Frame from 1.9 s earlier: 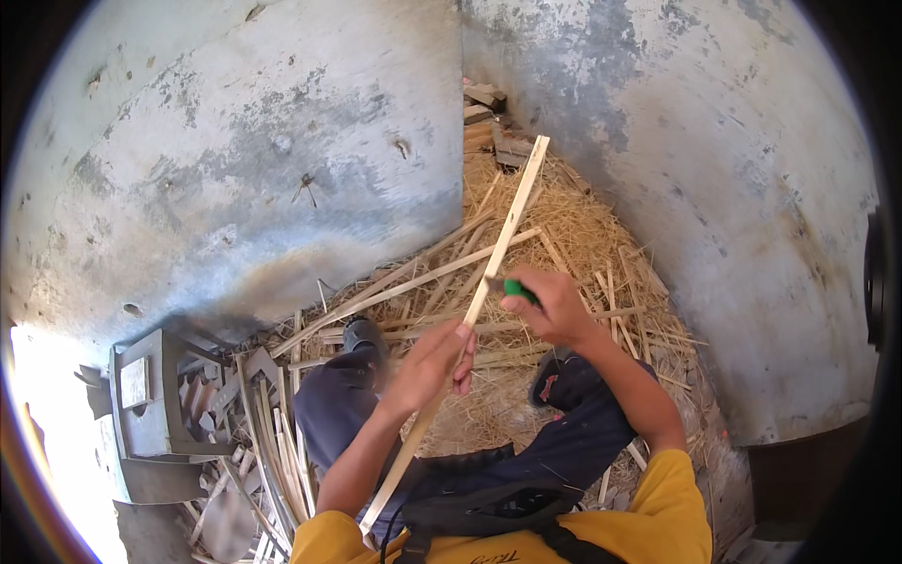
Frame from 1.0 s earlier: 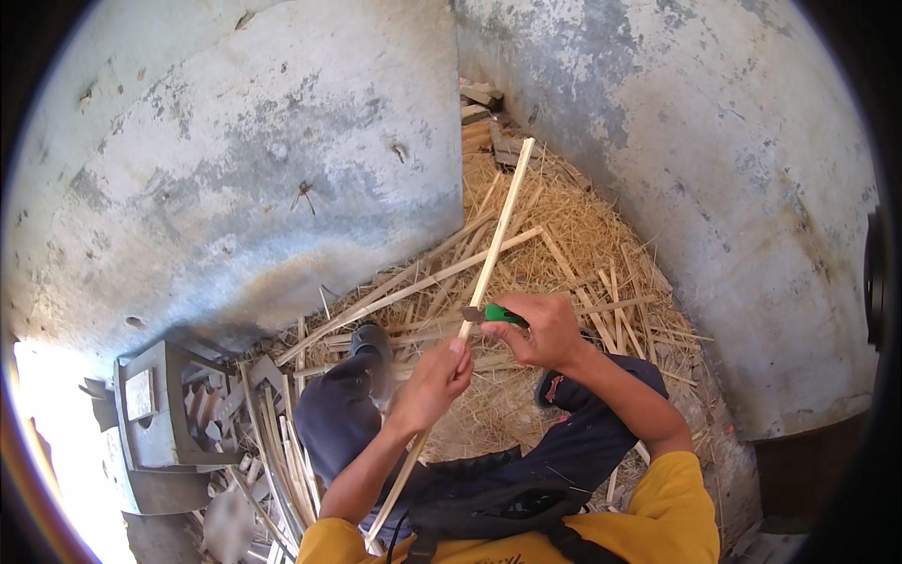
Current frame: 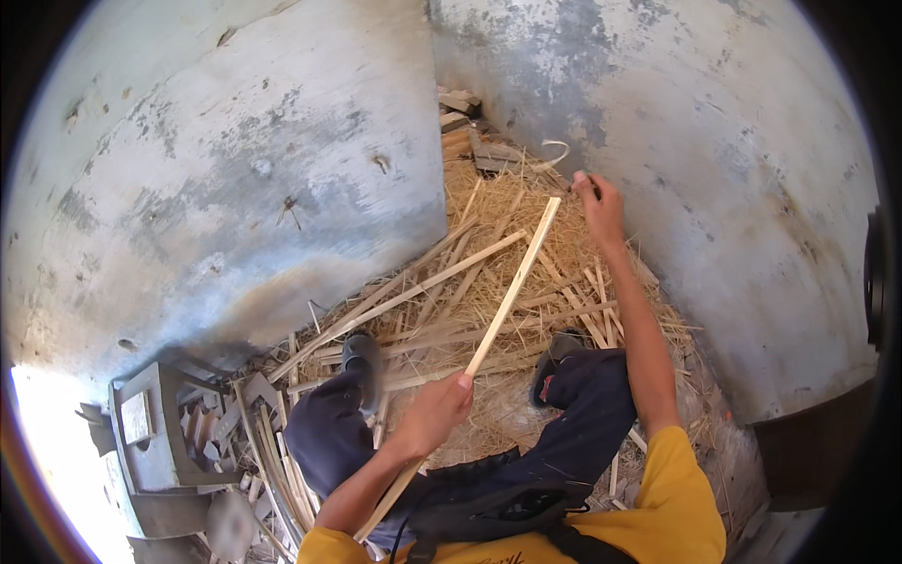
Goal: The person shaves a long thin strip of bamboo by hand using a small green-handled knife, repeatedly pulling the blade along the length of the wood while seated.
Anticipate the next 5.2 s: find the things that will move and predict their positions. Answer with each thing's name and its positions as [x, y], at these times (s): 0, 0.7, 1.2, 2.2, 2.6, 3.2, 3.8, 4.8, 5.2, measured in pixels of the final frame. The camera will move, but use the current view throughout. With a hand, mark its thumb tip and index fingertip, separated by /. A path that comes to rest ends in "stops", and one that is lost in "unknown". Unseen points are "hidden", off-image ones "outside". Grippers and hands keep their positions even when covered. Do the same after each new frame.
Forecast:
long thin bamboo strip: [478, 360] [446, 337] [447, 330] [458, 346] [472, 355] [477, 353] [476, 357] [450, 329] [447, 331]
green-handled utility knife: [593, 186] [496, 306] [476, 328] [513, 264] [584, 207] [567, 231] [572, 231] [497, 299] [486, 311]
left hand: [464, 373]/[457, 403] [446, 346]/[450, 370] [446, 344]/[450, 367] [454, 356]/[453, 387] [470, 369]/[468, 389] [469, 365]/[476, 389] [465, 409]/[469, 413] [447, 343]/[462, 353] [451, 348]/[452, 356]
right hand: [579, 171]/[576, 189] [484, 322]/[492, 305] [470, 343]/[475, 325] [503, 272]/[509, 267] [584, 196]/[574, 202] [544, 225]/[530, 213] [552, 222]/[538, 210] [486, 314]/[491, 294] [478, 326]/[481, 308]

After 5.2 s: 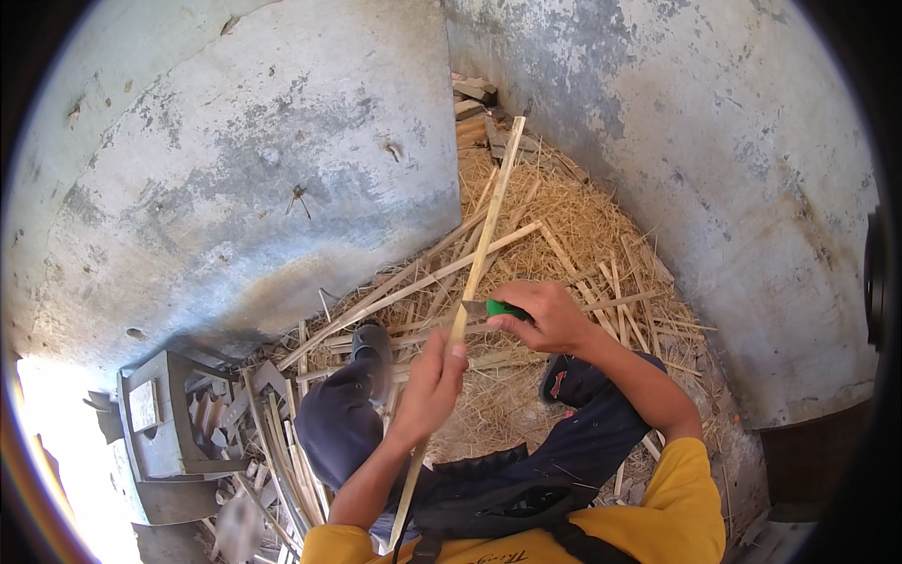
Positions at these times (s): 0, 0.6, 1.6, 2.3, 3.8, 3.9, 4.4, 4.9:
long thin bamboo strip: [458, 327] [459, 335] [457, 339] [451, 371] [458, 368] [454, 367] [446, 362] [440, 364]
green-handled utility knife: [499, 307] [487, 322] [507, 279] [526, 230] [527, 250] [514, 282] [475, 348] [472, 344]
left hand: [461, 345]/[463, 353] [458, 346]/[455, 351] [456, 361]/[449, 358] [451, 421]/[440, 412] [448, 381]/[468, 403] [445, 378]/[467, 396] [438, 377]/[453, 392] [441, 380]/[445, 389]
right hand: [490, 323]/[494, 303] [480, 340]/[480, 318] [496, 295]/[499, 275] [515, 239]/[519, 231] [525, 259]/[512, 264] [505, 293]/[504, 286] [467, 363]/[471, 342] [465, 359]/[470, 342]

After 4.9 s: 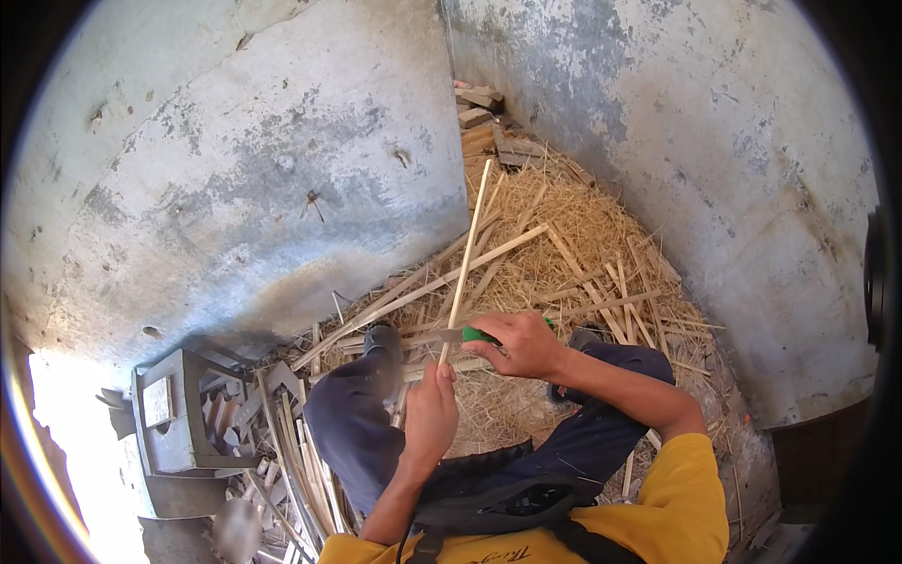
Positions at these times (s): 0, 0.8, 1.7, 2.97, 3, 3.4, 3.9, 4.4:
long thin bamboo strip: [444, 354] [443, 377] [427, 414] [462, 389] [462, 388] [451, 373] [445, 362] [446, 373]
green-handled utility knife: [474, 334] [495, 286] [547, 206] [546, 235] [545, 235] [509, 293] [483, 330] [492, 300]
left hand: [445, 369]/[449, 379] [445, 388]/[442, 395] [425, 417]/[430, 442] [465, 391]/[469, 388] [464, 391]/[469, 388] [451, 379]/[462, 388] [446, 372]/[459, 380] [447, 379]/[458, 390]
right hand: [466, 348]/[472, 332] [486, 296]/[492, 283] [540, 201]/[536, 210] [516, 243]/[512, 236] [516, 242]/[511, 234] [493, 305]/[499, 290] [474, 343]/[479, 323] [483, 311]/[490, 294]

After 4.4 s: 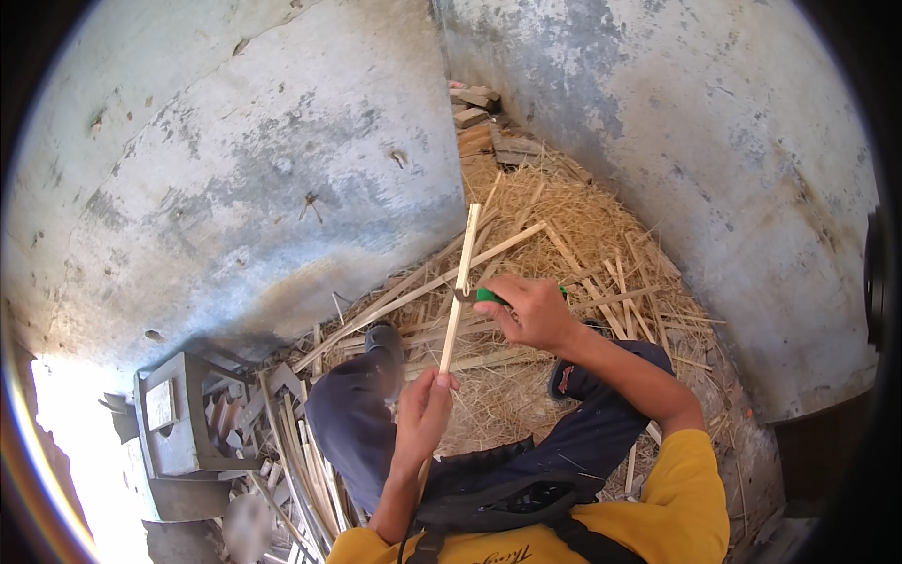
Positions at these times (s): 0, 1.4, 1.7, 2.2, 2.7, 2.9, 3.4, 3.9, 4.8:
green-handled utility knife: [488, 296] [469, 339] [469, 337] [469, 337] [479, 322] [482, 315] [485, 311] stops
left hand: [444, 375]/[456, 386] [441, 380]/[450, 391] [439, 375]/[448, 395] [438, 372]/[452, 398] [434, 373]/[445, 405] [433, 373]/[445, 406] [433, 375]/[444, 408] [433, 374]/[444, 404] [430, 375]/[436, 406]
right hand: [479, 307]/[486, 290] [463, 354]/[467, 333] [462, 354]/[466, 332] [462, 354]/[467, 331] [469, 337]/[475, 317] [472, 331]/[478, 309] [474, 326]/[481, 306] stops

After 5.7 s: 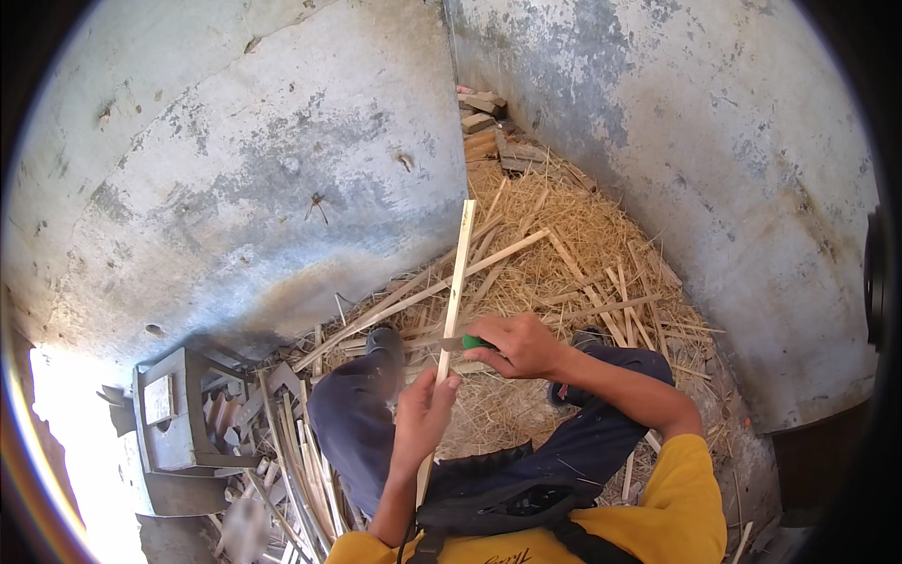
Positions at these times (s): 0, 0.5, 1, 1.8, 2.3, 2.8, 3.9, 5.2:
long thin bamboo strip: [443, 369] [445, 362] [448, 359] [445, 356] [447, 373] [456, 414] [464, 374] [448, 354]
green-handled utility knife: [474, 343] [480, 329] [490, 314] [472, 346] [489, 300] [549, 206] [532, 264] [474, 339]
left hand: [454, 380]/[458, 383] [457, 383]/[455, 362] [454, 383]/[456, 371] [451, 371]/[456, 374] [453, 389]/[455, 393] [457, 433]/[458, 439] [457, 389]/[474, 394] [448, 380]/[457, 374]
right hand: [468, 358]/[471, 336] [472, 343]/[475, 321] [483, 327]/[490, 311] [464, 360]/[468, 340] [481, 314]/[486, 299] [542, 207]/[547, 212] [505, 274]/[498, 271] [467, 352]/[475, 337]

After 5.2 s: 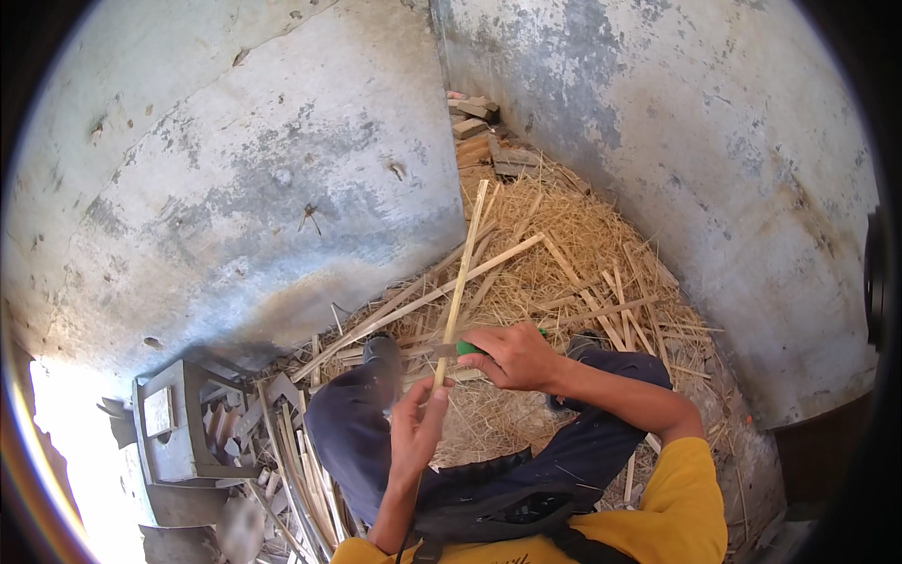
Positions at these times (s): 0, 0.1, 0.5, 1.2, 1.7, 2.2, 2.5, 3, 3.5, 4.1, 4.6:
long thin bamboo strip: [443, 364] [442, 364] [443, 382] [436, 407] [418, 411] [435, 376] [437, 375] [436, 375] [444, 410] [442, 377] [440, 376]
green-handled utility knife: [468, 348] [468, 347] [478, 324] [498, 259] [521, 248] [461, 358] [460, 365] [462, 344] [556, 220] [463, 352] [459, 361]
left hand: [443, 390]/[453, 383] [442, 391]/[453, 384] [444, 403]/[456, 398] [437, 425]/[442, 420] [425, 422]/[423, 416] [441, 395]/[437, 388] [447, 395]/[444, 387] [446, 394]/[443, 385] [444, 433]/[450, 433] [438, 402]/[445, 420] [441, 404]/[445, 417]
right hand: [461, 362]/[469, 346] [463, 358]/[469, 342] [472, 337]/[476, 318] [493, 259]/[500, 258] [515, 253]/[517, 255] [458, 372]/[462, 354] [455, 380]/[461, 362] [459, 354]/[464, 339] [547, 215]/[545, 224] [459, 366]/[467, 352] [456, 374]/[461, 355]

